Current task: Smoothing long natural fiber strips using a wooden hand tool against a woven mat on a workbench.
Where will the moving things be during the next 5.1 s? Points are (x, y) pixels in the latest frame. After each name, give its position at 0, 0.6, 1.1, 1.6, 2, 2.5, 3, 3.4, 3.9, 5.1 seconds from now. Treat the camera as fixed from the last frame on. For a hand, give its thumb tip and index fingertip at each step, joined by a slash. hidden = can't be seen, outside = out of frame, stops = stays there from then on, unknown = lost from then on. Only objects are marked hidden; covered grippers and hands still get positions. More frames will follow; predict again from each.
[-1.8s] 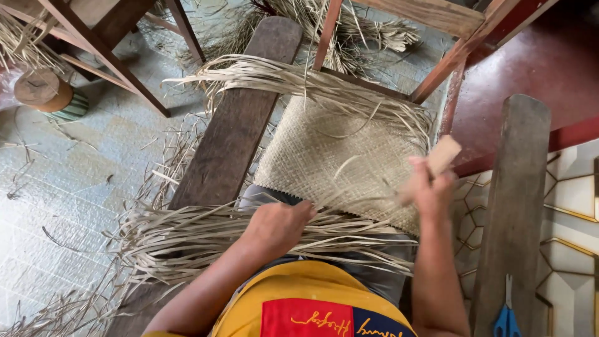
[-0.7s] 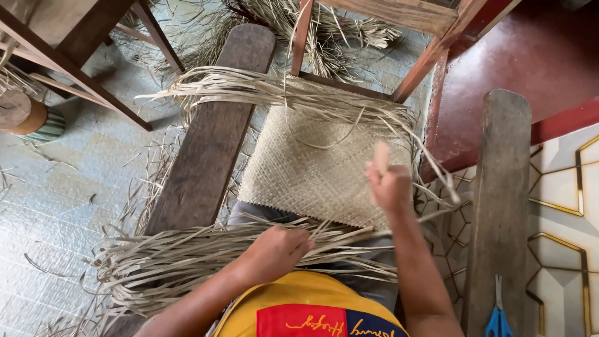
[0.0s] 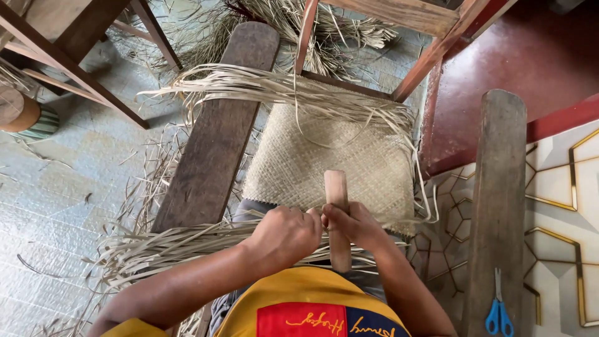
flat wooden smoothing tool: (338, 220) (326, 231) (348, 191) (454, 153) (307, 184) (396, 150) (329, 209) (421, 146) (352, 176) (318, 214)
small bunch of long pale fiber strips: (374, 225) (368, 233) (328, 206) (349, 170) (360, 204) (342, 190) (334, 186) (355, 184) (330, 181) (302, 234)
left hand: (314, 219)/(308, 228) (303, 233)/(307, 235) (277, 221)/(288, 212) (232, 197)/(236, 197) (296, 205)/(284, 211) (269, 244)/(249, 253) (311, 216)/(314, 218) (295, 224)/(294, 235) (305, 214)/(307, 221) unknown
right hand: (324, 208)/(323, 226) (312, 214)/(320, 230) (335, 184)/(344, 201) (442, 144)/(443, 160) (296, 195)/(304, 199) (390, 142)/(398, 157) (315, 207)/(318, 207) (409, 146)/(416, 156) (342, 177)/(355, 181) (310, 218)/(323, 232)

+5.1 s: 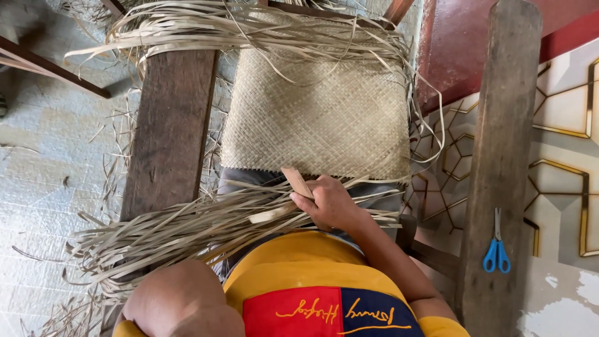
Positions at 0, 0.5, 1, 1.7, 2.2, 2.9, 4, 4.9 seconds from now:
flat wooden smoothing tool: (301, 187) (299, 192) (300, 194) (309, 198) (389, 141) (295, 181) (360, 121) (341, 153)
small bunch of long pale fiber strips: (285, 212) (281, 217) (280, 216) (301, 201) (333, 173) (356, 162) (293, 184) (292, 177)
right hand: (292, 194)/(309, 205) (290, 201)/(306, 210) (294, 200)/(309, 208) (299, 200)/(303, 204) (377, 141)/(392, 127) (281, 183)/(298, 190) (351, 116)/(353, 130) (323, 149)/(345, 160)

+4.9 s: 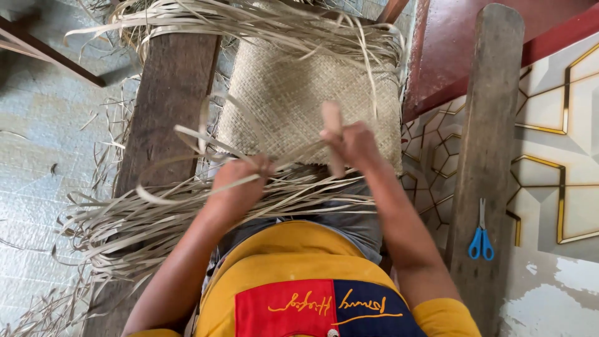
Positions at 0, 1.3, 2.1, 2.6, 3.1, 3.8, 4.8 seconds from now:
flat wooden smoothing tool: (333, 138) (545, 62) (294, 153) (298, 151) (403, 121) (324, 166) (371, 120)
small bunch of long pale fiber strips: (285, 159) (262, 120) (276, 157) (279, 162) (262, 168) (306, 160) (293, 156)
left hand: (268, 171)/(269, 171) (237, 145)/(239, 149) (272, 157)/(276, 155) (274, 165)/(279, 174) (188, 180)/(192, 183) (309, 159)/(313, 165) (275, 167)/(276, 164)
right hand: (316, 132)/(337, 146) (543, 87)/(537, 91) (281, 148)/(293, 155) (287, 146)/(302, 159) (392, 115)/(401, 129) (313, 157)/(309, 152) (356, 123)/(350, 134)

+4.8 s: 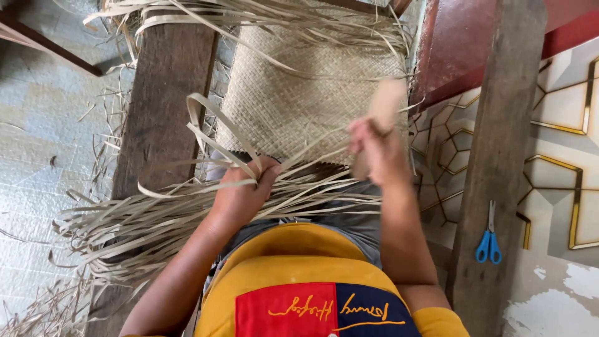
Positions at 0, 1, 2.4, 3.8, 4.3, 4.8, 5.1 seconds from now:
flat wooden smoothing tool: (377, 124) (344, 110) (409, 95) (385, 107) (381, 129) (407, 105) (357, 132)
small bunch of long pale fiber strips: (295, 160) (297, 179) (301, 169) (301, 186) (282, 158) (308, 178) (288, 180)
left hand: (276, 172)/(277, 168) (273, 209)/(272, 208) (259, 196)/(263, 205) (271, 219)/(273, 226) (267, 173)/(274, 176) (279, 204)/(286, 196) (262, 198)/(264, 201)
right hand: (361, 126)/(355, 138) (331, 121)/(345, 133) (391, 98)/(399, 104) (372, 100)/(380, 105) (361, 127)/(346, 138) (389, 98)/(388, 110) (332, 132)/(330, 134)

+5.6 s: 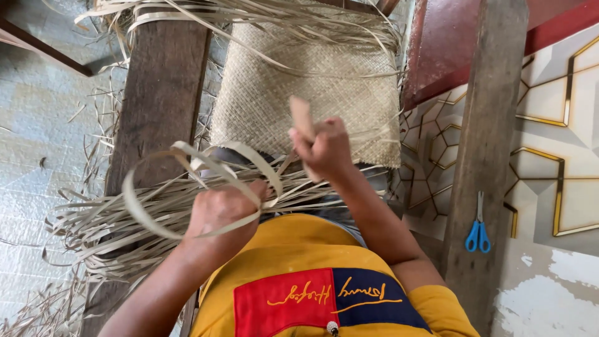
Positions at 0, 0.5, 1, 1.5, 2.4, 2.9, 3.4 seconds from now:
flat wooden smoothing tool: (305, 136) (321, 116) (288, 138) (349, 97) (289, 142) (379, 83) (269, 153)
small bunch of long pale fiber strips: (276, 173) (263, 148) (265, 155) (266, 186) (256, 166) (278, 194) (245, 170)
left hand: (256, 195)/(256, 204) (242, 155)/(240, 132) (280, 162)/(279, 167) (248, 199)/(249, 206) (269, 168)/(275, 177) (259, 213)/(262, 222) (268, 186)/(258, 191)
right hand: (293, 134)/(306, 142) (319, 119)/(326, 132) (278, 143)/(293, 151) (341, 97)/(351, 112) (271, 145)/(276, 136) (365, 79)/(377, 91) (261, 165)/(290, 171)

